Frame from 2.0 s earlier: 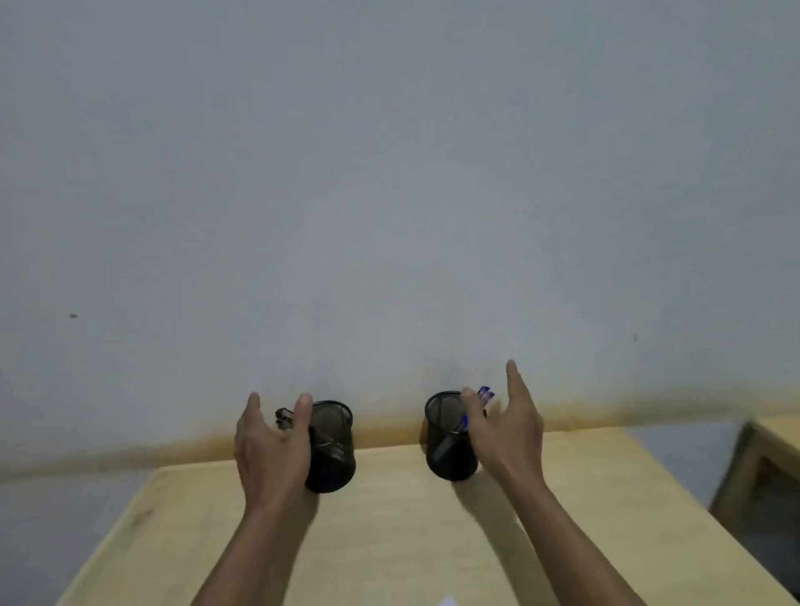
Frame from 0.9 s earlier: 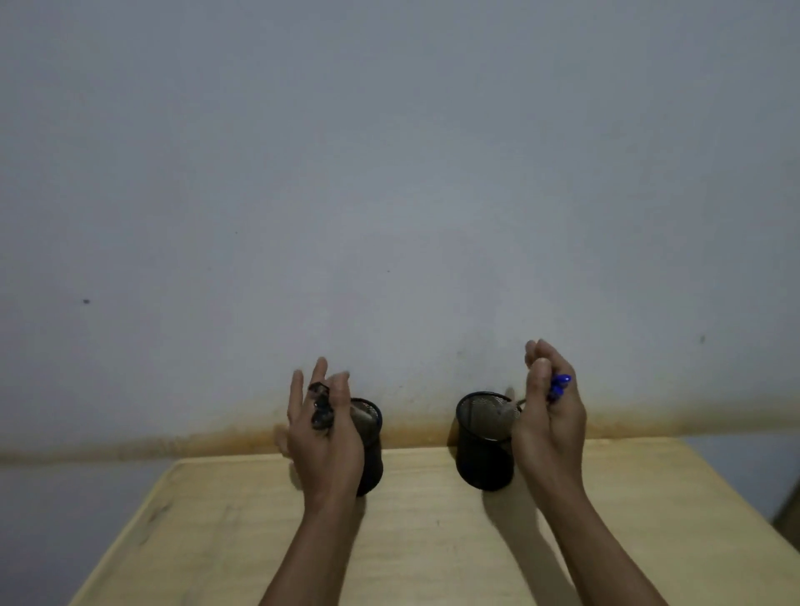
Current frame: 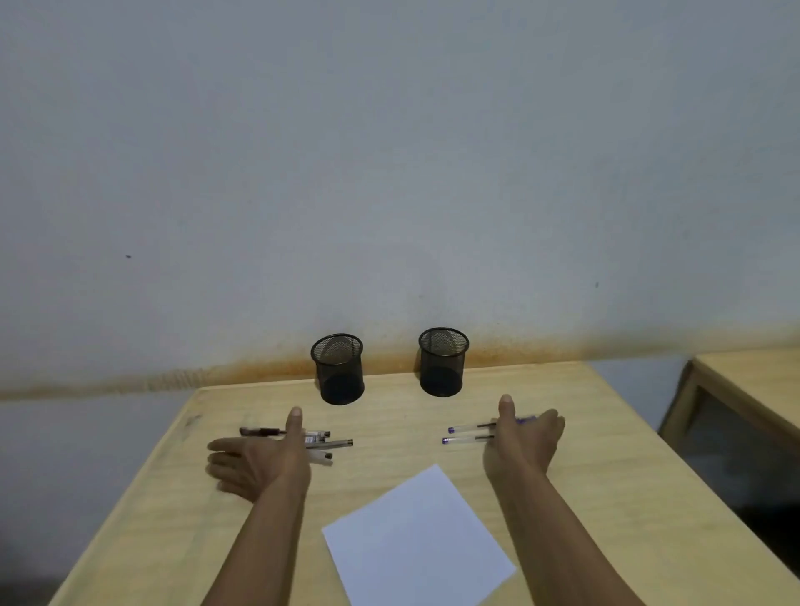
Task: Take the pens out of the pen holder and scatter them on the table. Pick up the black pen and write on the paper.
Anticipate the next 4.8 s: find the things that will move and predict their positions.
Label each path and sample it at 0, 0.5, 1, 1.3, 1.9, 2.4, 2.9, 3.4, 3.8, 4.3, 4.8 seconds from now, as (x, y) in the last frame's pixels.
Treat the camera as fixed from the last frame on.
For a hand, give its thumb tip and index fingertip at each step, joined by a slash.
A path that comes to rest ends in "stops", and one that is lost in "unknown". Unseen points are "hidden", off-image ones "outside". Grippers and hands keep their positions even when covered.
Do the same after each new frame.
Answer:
black gel pen: (306, 456) (225, 505) (225, 505) (192, 531) (277, 546) (483, 523) (537, 425) (474, 464) (433, 481) (369, 508) (338, 512)
black gel pen: (319, 444) (303, 449) stops
black gel pen: (284, 432) (290, 418) stops
clear pen cap with black clip: hidden hidden (204, 495) (201, 496) (276, 510) (289, 494) (300, 480) stops
left hand: (294, 408)/(211, 452) (300, 439)/(233, 432) (219, 530)/(194, 509) (220, 535)/(199, 512) (232, 543)/(208, 513) (411, 515)/(414, 498) (303, 493)/(306, 486) (302, 484)/(296, 489) (328, 519)/(313, 492) (348, 582)/(323, 547) (340, 584)/(323, 542)
right hand: (511, 394)/(550, 413) (465, 419)/(493, 390) (280, 499)/(287, 476) (252, 527)/(266, 523) (356, 482)/(354, 486) (435, 483)/(432, 487) (496, 407)/(490, 419) (447, 451)/(442, 464) (407, 482)/(423, 477) (364, 526)/(367, 518) (340, 527)/(357, 530)

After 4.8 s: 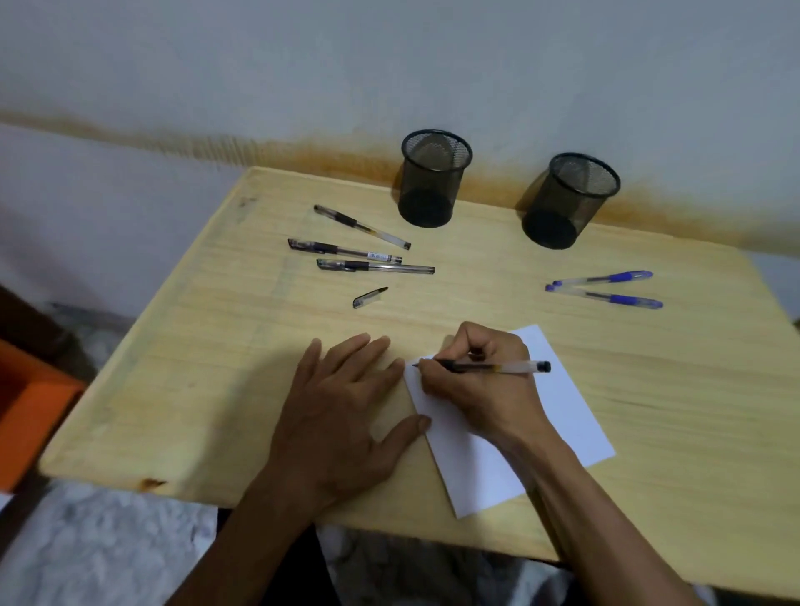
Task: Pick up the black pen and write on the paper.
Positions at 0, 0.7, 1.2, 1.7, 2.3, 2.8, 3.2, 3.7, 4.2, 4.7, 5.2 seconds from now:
black gel pen: (484, 366) (482, 364) (483, 361) (486, 364) (489, 365) (587, 354) (600, 378) (617, 342) (575, 350) (535, 313) (496, 277)
clear pen cap with black clip: (370, 297) (370, 297) (370, 297) (370, 297) (370, 297) (370, 297) (374, 294) (416, 311) (468, 353) (454, 318) (467, 244)
left hand: (420, 416)/(397, 368) (423, 416)/(400, 363) (425, 417)/(400, 363) (426, 416)/(401, 362) (424, 418)/(401, 362) (426, 422)/(400, 365) (369, 301)/(361, 293) (429, 329)/(433, 309) (477, 372)/(489, 357) (460, 336)/(479, 323) (428, 326)/(410, 270)
right hand: (425, 361)/(442, 369) (422, 360)/(448, 371) (427, 360)/(448, 369) (432, 361)/(454, 369) (435, 365)/(455, 372) (511, 332)/(525, 336) (548, 370)/(559, 357) (603, 336)/(590, 328) (568, 350)/(566, 351) (605, 318)/(672, 254) (506, 289)/(504, 297)

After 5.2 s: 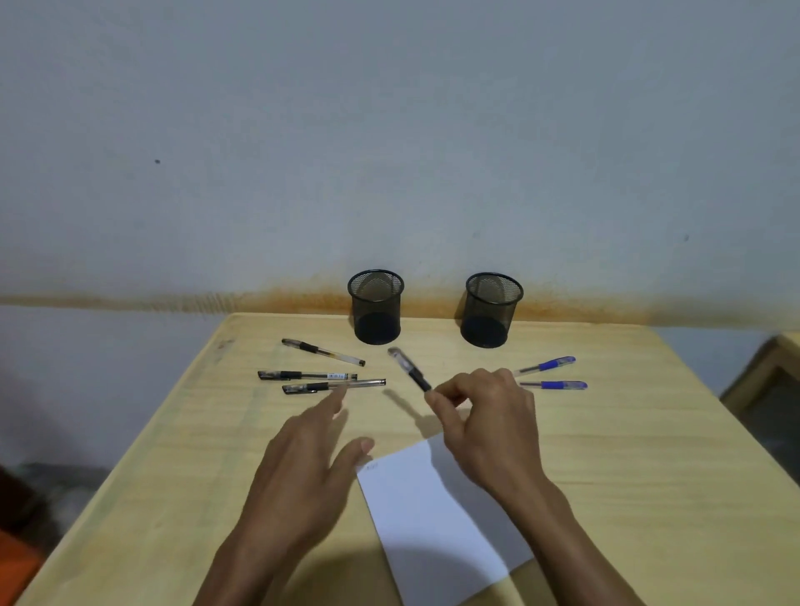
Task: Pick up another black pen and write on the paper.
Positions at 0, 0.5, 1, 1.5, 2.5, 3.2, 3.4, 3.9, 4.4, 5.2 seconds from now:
black gel pen: (422, 382) (405, 370) (407, 378) (410, 387) stops
black gel pen: (334, 385) (334, 385) (332, 384) (409, 442) (540, 381) (496, 419) (492, 423) (443, 455) stops
clear pen cap with black clip: (295, 389) (295, 389) (296, 383) (355, 458) (323, 433) (325, 409) stops
left hand: (366, 433)/(349, 386) (336, 458)/(329, 429) (337, 459)/(328, 431) (348, 461)/(338, 415) (324, 454)/(333, 445) (328, 413)/(318, 417) (359, 462)/(347, 437) (382, 512)/(363, 476) stops
right hand: (430, 391)/(432, 398) (412, 373)/(418, 388) (356, 375)/(368, 373) (437, 434)/(445, 431) (510, 379)/(500, 391) (471, 417)/(459, 433) (447, 442)/(452, 440) (399, 464)/(399, 457) (390, 460)/(407, 463) (396, 462)/(415, 467)

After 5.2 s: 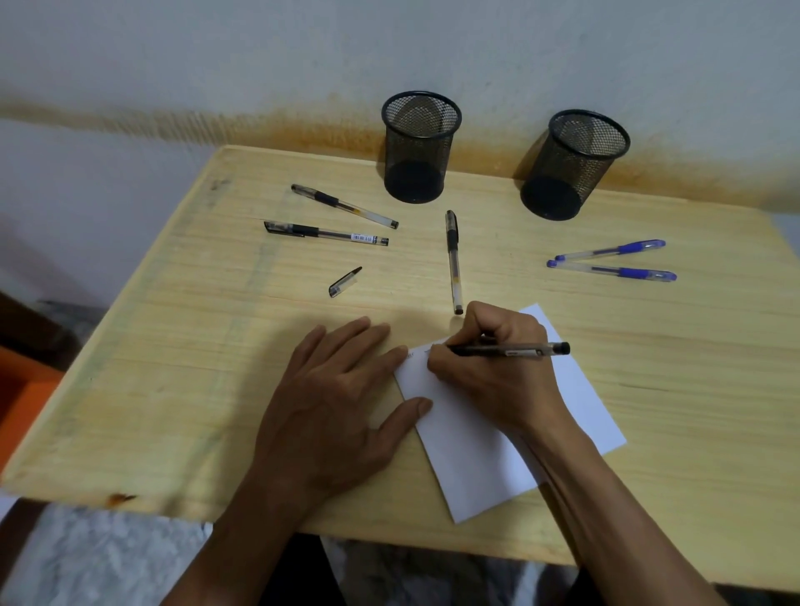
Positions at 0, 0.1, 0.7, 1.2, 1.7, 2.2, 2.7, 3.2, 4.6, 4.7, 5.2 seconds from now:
black gel pen: (501, 350) (505, 347) (509, 347) (526, 338) (543, 330) (556, 320) (587, 335) (613, 324) outside outside outside
clear pen cap with black clip: (345, 281) (345, 281) (345, 281) (345, 281) (356, 274) (406, 296) (452, 332) (492, 342) outside outside outside
left hand: (422, 400)/(399, 353) (423, 400)/(400, 354) (423, 399)/(400, 353) (420, 398)/(401, 353) (339, 273)/(340, 282) (405, 308)/(411, 296) (450, 346)/(465, 328) (484, 354)/(519, 339) outside outside outside
right hand: (438, 348)/(464, 357) (439, 347)/(465, 356) (446, 349)/(473, 355) (463, 336)/(480, 344) (478, 320)/(487, 324) (486, 317)/(500, 295) (527, 338)/(525, 328) (532, 336)/(546, 340) outside outside outside

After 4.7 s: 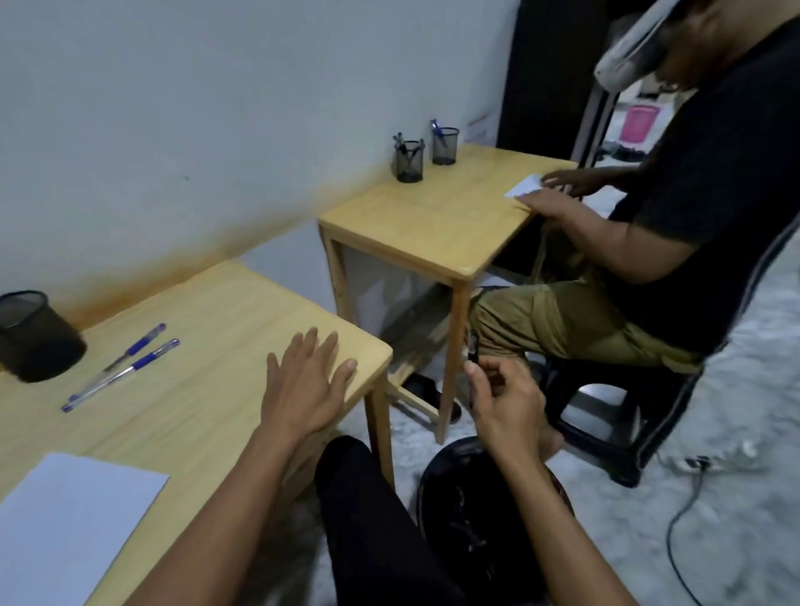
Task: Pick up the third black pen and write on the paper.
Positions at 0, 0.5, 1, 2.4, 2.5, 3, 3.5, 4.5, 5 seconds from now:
black gel pen: (474, 354) (504, 431) hidden hidden hidden hidden hidden hidden hidden
black gel pen: hidden hidden hidden outside outside outside (44, 467) (84, 451) outside
clear pen cap with black clip: (472, 342) (500, 419) hidden hidden hidden hidden hidden hidden hidden
left hand: (348, 358)/(332, 332) (348, 364)/(331, 341) (349, 365)/(332, 341) outside outside outside outside outside outside
right hand: (473, 363)/(476, 366) (492, 433)/(505, 429) (479, 428)/(522, 417) outside outside outside outside (16, 498)/(46, 481) outside

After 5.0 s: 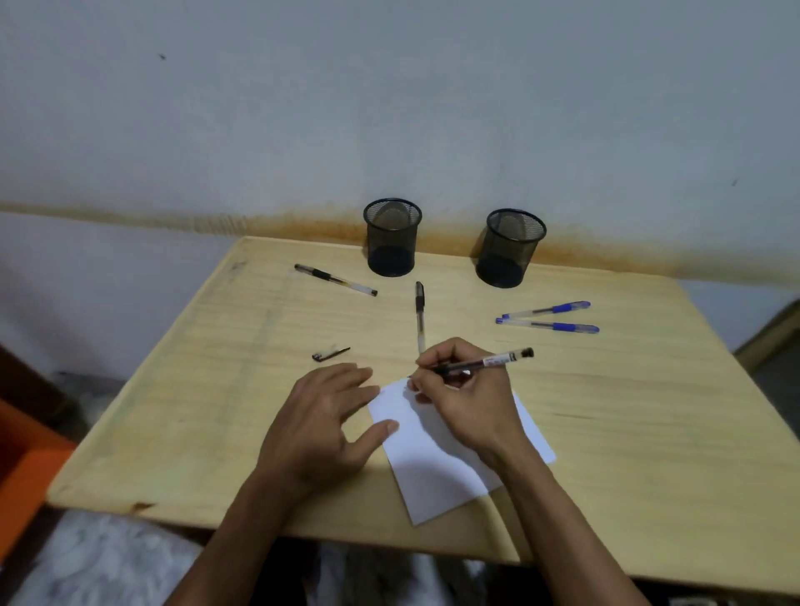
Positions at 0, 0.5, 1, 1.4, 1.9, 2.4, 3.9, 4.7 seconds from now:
black gel pen: (472, 365) (454, 379) (443, 381) (446, 379) (449, 378) (451, 379) (534, 375) (502, 359)
clear pen cap with black clip: (330, 355) (330, 355) (330, 355) (330, 355) (330, 355) (330, 355) (338, 352) (419, 375)
left hand: (392, 428)/(377, 394) (389, 423)/(373, 393) (391, 426)/(375, 397) (390, 424)/(376, 396) (391, 424)/(375, 395) (390, 425)/(376, 396) (324, 353)/(319, 367) (404, 381)/(412, 370)
right hand: (419, 377)/(421, 370) (407, 389)/(410, 382) (401, 388)/(418, 393) (405, 386)/(421, 390) (406, 388)/(421, 391) (406, 389)/(422, 393) (487, 364)/(483, 359) (480, 356)/(477, 364)

